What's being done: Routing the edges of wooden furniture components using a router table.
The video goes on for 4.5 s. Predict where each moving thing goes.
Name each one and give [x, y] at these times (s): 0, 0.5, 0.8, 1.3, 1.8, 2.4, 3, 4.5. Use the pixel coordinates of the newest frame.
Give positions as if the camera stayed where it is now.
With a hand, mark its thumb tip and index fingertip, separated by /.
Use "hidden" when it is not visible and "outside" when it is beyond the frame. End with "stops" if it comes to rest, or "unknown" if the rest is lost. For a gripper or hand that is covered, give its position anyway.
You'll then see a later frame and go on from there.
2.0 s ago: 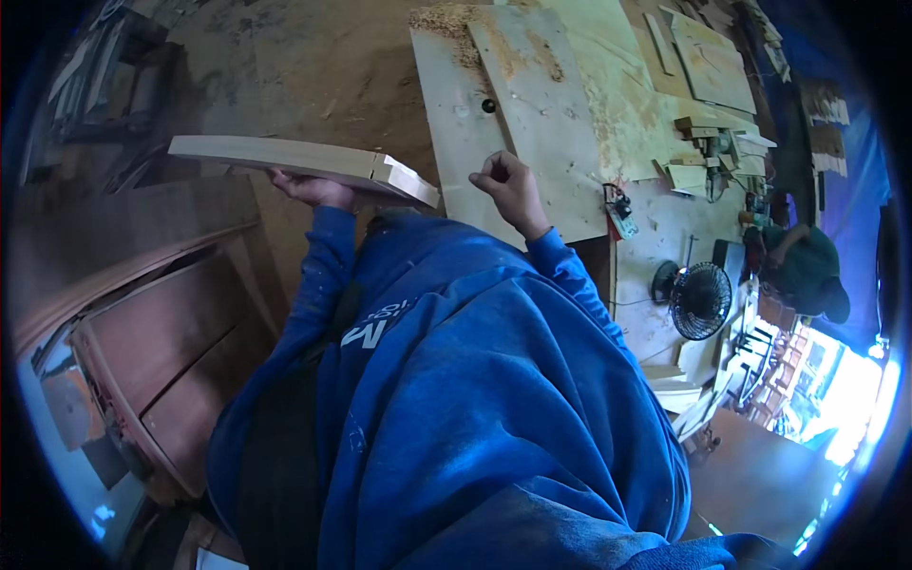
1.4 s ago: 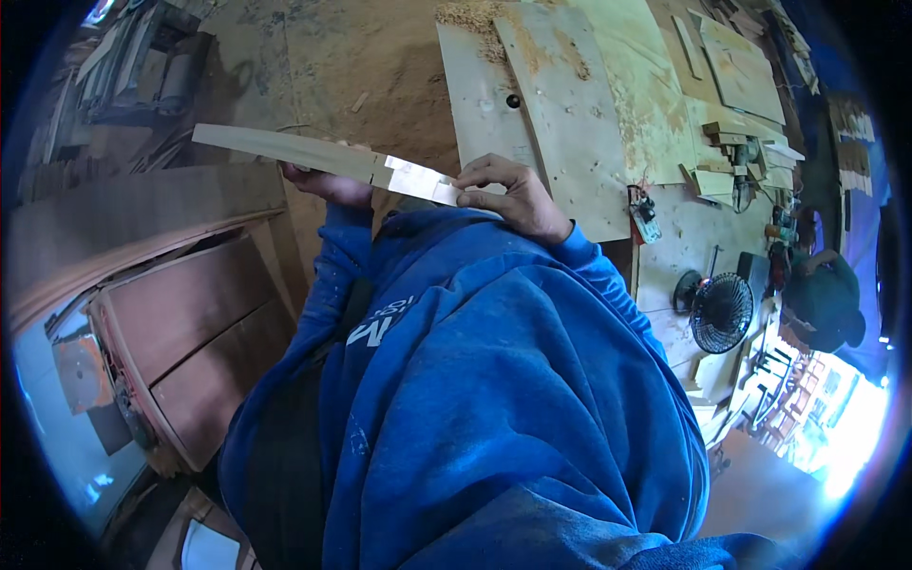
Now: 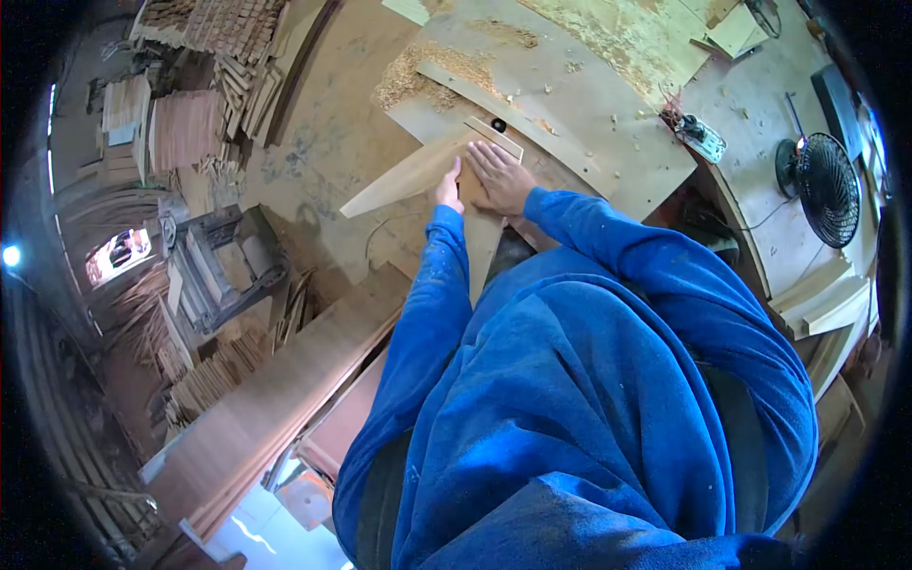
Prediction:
V-shaped wooden furniture piece: [456, 160] [449, 153] [445, 152] [441, 150] [444, 149] [459, 154] [472, 162] [515, 168]
left hand: [454, 154]/[462, 158] [437, 150]/[451, 153] [431, 150]/[444, 152] [426, 146]/[438, 148] [433, 144]/[445, 146] [452, 152]/[464, 155] [468, 161]/[472, 163] [556, 191]/[511, 169]
right hand: [474, 202]/[469, 152] [462, 192]/[453, 143] [457, 189]/[447, 140] [452, 179]/[441, 138] [459, 183]/[449, 139] [477, 198]/[470, 148] [497, 215]/[489, 161] [560, 213]/[567, 225]

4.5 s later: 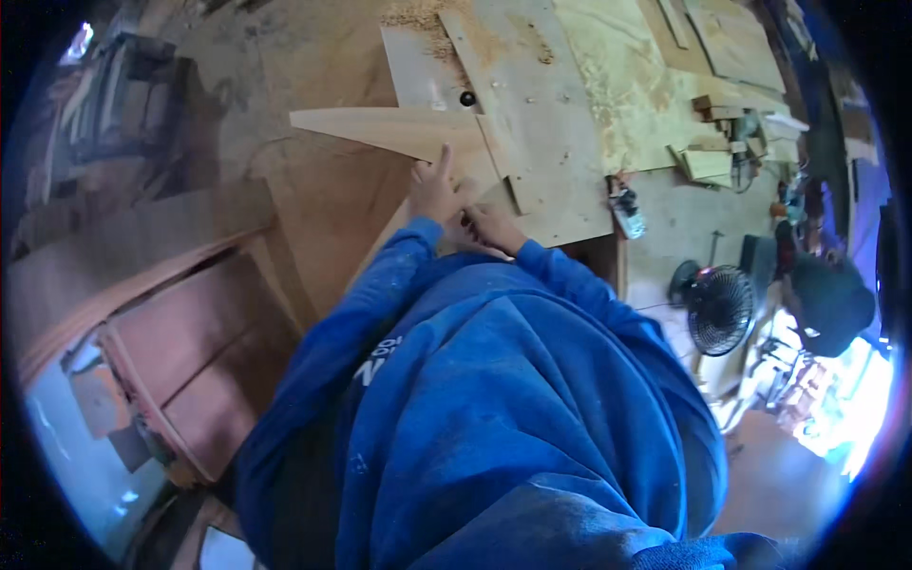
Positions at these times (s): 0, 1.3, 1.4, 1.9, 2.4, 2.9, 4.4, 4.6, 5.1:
V-shaped wooden furniture piece: [449, 147] [419, 115] [415, 114] [414, 104] [407, 94] [409, 86] [399, 72] [405, 78] [401, 138]
left hand: [472, 187]/[445, 146] [450, 147]/[422, 109] [448, 144]/[420, 105] [441, 132]/[413, 94] [434, 122]/[407, 85] [430, 116]/[404, 78] [421, 100]/[393, 63] [420, 111]/[393, 73] [404, 145]/[381, 119]
right hand: [465, 208]/[463, 222] [450, 155]/[452, 171] [447, 150]/[449, 166] [440, 138]/[441, 165] [433, 129]/[428, 151] [427, 121]/[425, 144] [414, 113]/[410, 118] [413, 123]/[410, 128] [415, 177]/[415, 179]

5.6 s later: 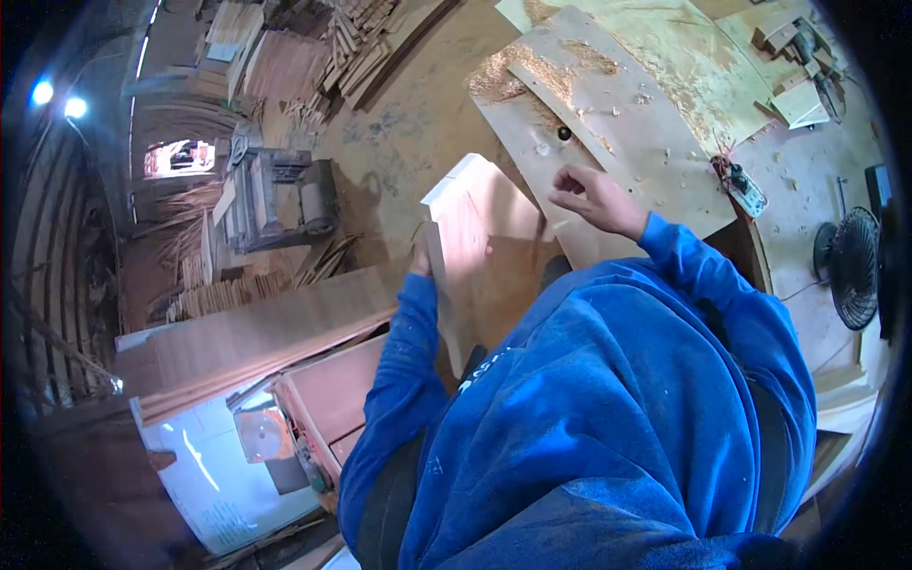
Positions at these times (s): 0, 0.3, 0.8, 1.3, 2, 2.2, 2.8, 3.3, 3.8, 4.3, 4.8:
V-shaped wooden furniture piece: [467, 221] [495, 252] [522, 233] [524, 212] [539, 189] [543, 180] [539, 169] [493, 216] [528, 208] [540, 193] [529, 169]
left hand: [432, 219]/[472, 216] [445, 221]/[501, 234] [484, 234]/[522, 232] [521, 239]/[521, 214] [579, 237]/[551, 206] [585, 235]/[555, 200] [581, 226]/[546, 178] [518, 238]/[478, 211] [567, 253]/[525, 205] [594, 244]/[557, 216] [577, 219]/[541, 180]
right hand: [555, 201]/[560, 190] [534, 221]/[522, 198] [567, 195]/[552, 169] [598, 191]/[594, 175] [554, 218]/[550, 190] [557, 202]/[559, 177] [551, 184]/[553, 159] [595, 229]/[583, 214] [621, 165]/[616, 142] [560, 213]/[555, 185] [544, 174]/[546, 149]

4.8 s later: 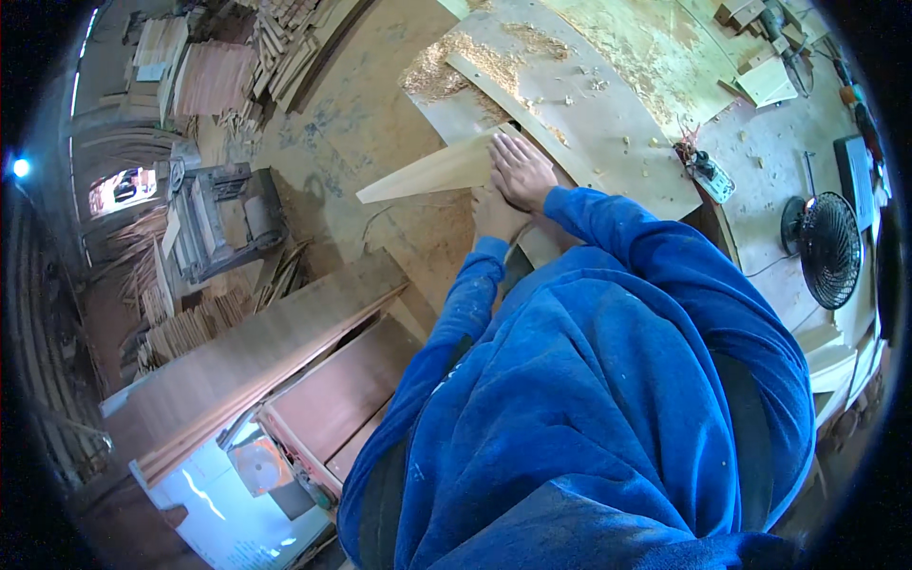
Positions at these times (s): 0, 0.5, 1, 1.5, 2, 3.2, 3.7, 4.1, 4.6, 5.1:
V-shaped wooden furniture piece: [477, 167] [455, 146] [439, 134] [454, 131] [459, 140] [492, 173] [468, 154] [451, 141] [446, 136] [470, 168]
left hand: [533, 214]/[491, 176] [512, 189]/[465, 150] [493, 169]/[451, 138] [499, 182]/[462, 140] [510, 187]/[469, 149] [543, 224]/[503, 181] [519, 204]/[484, 163] [503, 180]/[463, 150] [502, 175]/[463, 153] [529, 206]/[485, 183]
right hand: [494, 172]/[494, 145] [468, 147]/[466, 123] [450, 131]/[447, 108] [464, 131]/[465, 106] [472, 141]/[471, 115] [509, 177]/[507, 150] [481, 154]/[478, 127] [461, 140]/[460, 114] [461, 136]/[457, 110] [487, 166]/[481, 140]

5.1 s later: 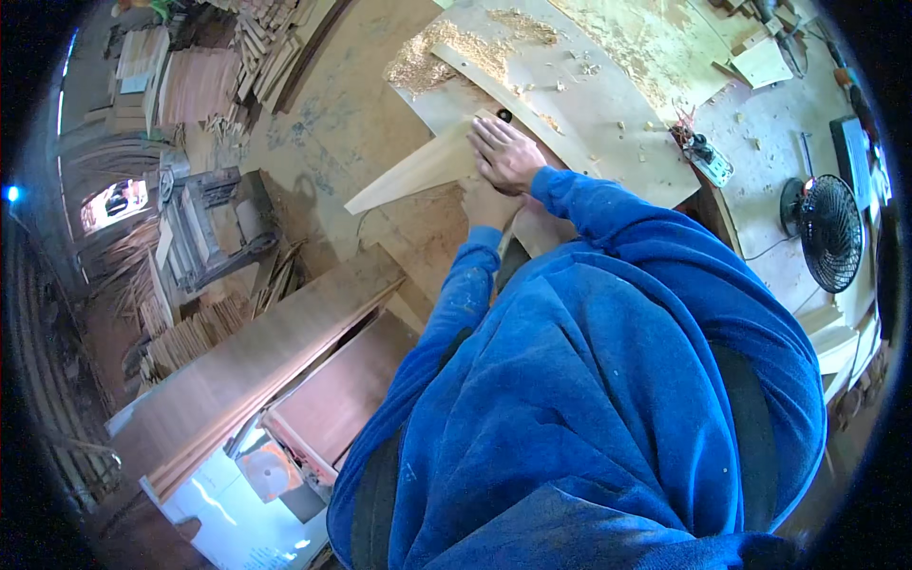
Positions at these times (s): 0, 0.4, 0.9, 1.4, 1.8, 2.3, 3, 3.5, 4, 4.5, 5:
V-shaped wooden furniture piece: [463, 160] [475, 193] [446, 245] [477, 266] [469, 271] [467, 262] [479, 237] [492, 195] [498, 200] [504, 197] [450, 236]
left hand: [525, 195]/[478, 173] [520, 234]/[481, 198] [426, 293]/[457, 262] [442, 331]/[472, 273] [420, 326]/[458, 281] [406, 319]/[460, 277] [471, 300]/[461, 225] [528, 256]/[498, 203] [523, 234]/[473, 209] [439, 169]/[469, 159] [361, 293]/[393, 237]
right hand: [481, 157]/[473, 130] [514, 206]/[496, 178] [545, 179]/[536, 152] [531, 209]/[513, 165] [538, 206]/[514, 175] [545, 197]/[519, 168] [536, 171]/[522, 173] [520, 173]/[516, 172] [540, 190]/[534, 171] [545, 189]/[543, 171] [546, 223]/[529, 194]

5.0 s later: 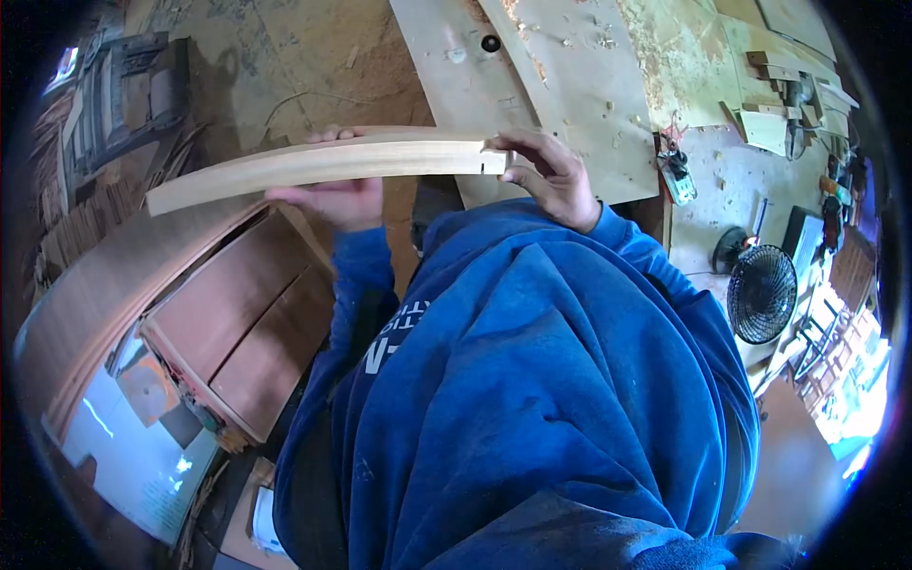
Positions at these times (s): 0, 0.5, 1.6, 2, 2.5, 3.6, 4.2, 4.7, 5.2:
V-shaped wooden furniture piece: [392, 154] [437, 128] [445, 97] [442, 86] [434, 61] outside [348, 67] [306, 201] [357, 271]
left hand: [266, 201]/[320, 138] [381, 108]/[371, 98] [462, 103]/[445, 93] [458, 90]/[436, 85] [441, 64]/[430, 58] outside [339, 73]/[361, 82] [379, 148]/[350, 132] [354, 209]/[343, 199]
right hand: [506, 173]/[500, 137] [510, 120]/[508, 100] [471, 111]/[472, 79] [465, 93]/[466, 65] [453, 62]/[453, 35] outside [488, 164]/[478, 151] [486, 250]/[473, 192] [525, 293]/[514, 275]

